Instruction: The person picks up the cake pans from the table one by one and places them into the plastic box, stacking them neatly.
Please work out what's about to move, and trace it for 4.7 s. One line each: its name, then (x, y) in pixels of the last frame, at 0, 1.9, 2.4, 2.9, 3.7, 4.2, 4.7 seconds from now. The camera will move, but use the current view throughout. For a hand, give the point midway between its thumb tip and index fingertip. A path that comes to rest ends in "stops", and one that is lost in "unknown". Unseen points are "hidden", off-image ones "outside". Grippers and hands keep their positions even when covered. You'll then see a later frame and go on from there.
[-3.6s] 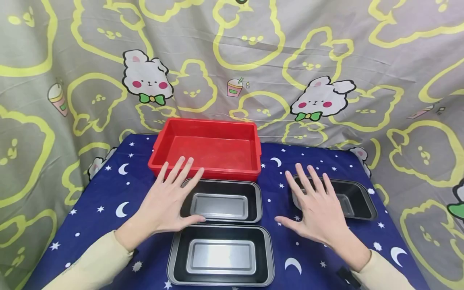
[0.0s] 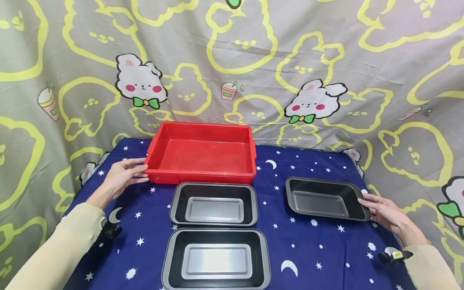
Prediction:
dark metal loaf pan: hidden (305, 183) (305, 170) (305, 157) (273, 148) (256, 145) (238, 143)

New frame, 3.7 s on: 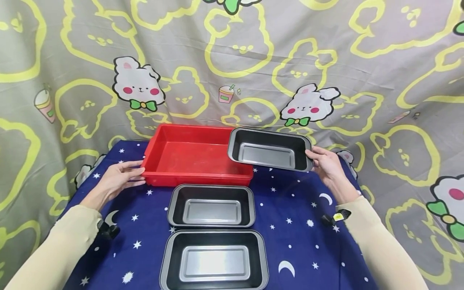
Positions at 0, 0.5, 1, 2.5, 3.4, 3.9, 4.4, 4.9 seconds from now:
dark metal loaf pan: (270, 150) (253, 146) (235, 145) (200, 151) (192, 155) stops
right hand: (309, 150) (290, 145) (271, 142) (230, 143) (220, 145) (223, 151) (224, 153) (231, 149)

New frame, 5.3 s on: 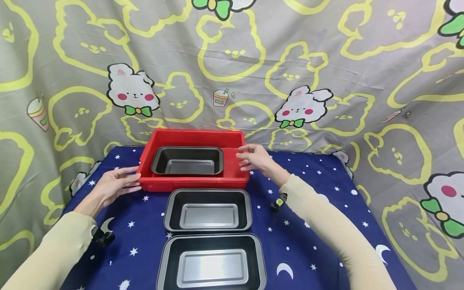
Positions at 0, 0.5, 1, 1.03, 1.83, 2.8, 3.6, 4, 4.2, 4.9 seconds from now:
right hand: (237, 153) (252, 160) (267, 175) (267, 176) (264, 196) (246, 203) (245, 204) (245, 202) (245, 201) (246, 195)

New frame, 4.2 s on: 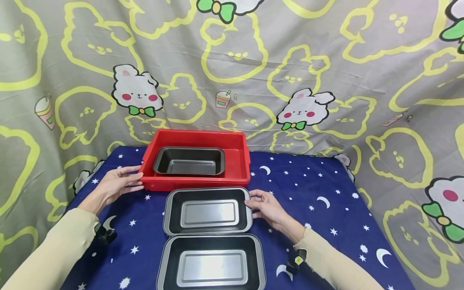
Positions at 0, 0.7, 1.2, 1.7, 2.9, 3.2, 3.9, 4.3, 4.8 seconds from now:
dark metal loaf pan: (208, 211) (206, 205) (206, 192) (205, 183) (203, 160) (202, 157) (197, 156) stops
right hand: (246, 201) (247, 195) (249, 182) (248, 172) (242, 155) (238, 152) (230, 150) (227, 150) (226, 149)

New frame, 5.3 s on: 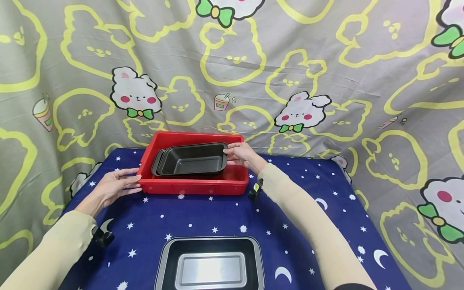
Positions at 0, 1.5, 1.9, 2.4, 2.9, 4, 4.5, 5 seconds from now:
right hand: (224, 149) (221, 148) (222, 150) (220, 152) (222, 153) (253, 171) (266, 194) (267, 220)

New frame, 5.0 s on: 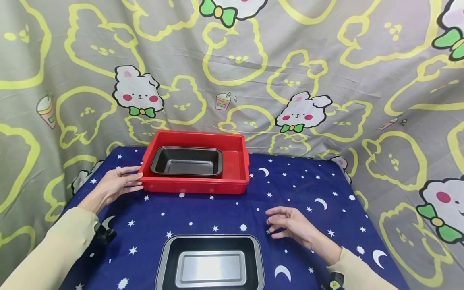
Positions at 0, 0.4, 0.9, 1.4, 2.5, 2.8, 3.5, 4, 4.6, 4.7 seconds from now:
dark metal loaf pan: (210, 265) (210, 265) (210, 265) (210, 265) (212, 257) (212, 251) (214, 224) (215, 201) (214, 180) (214, 177)
right hand: (267, 219) (261, 234) (254, 241) (250, 245) (250, 234) (251, 226) (255, 204) (257, 185) (256, 166) (256, 163)

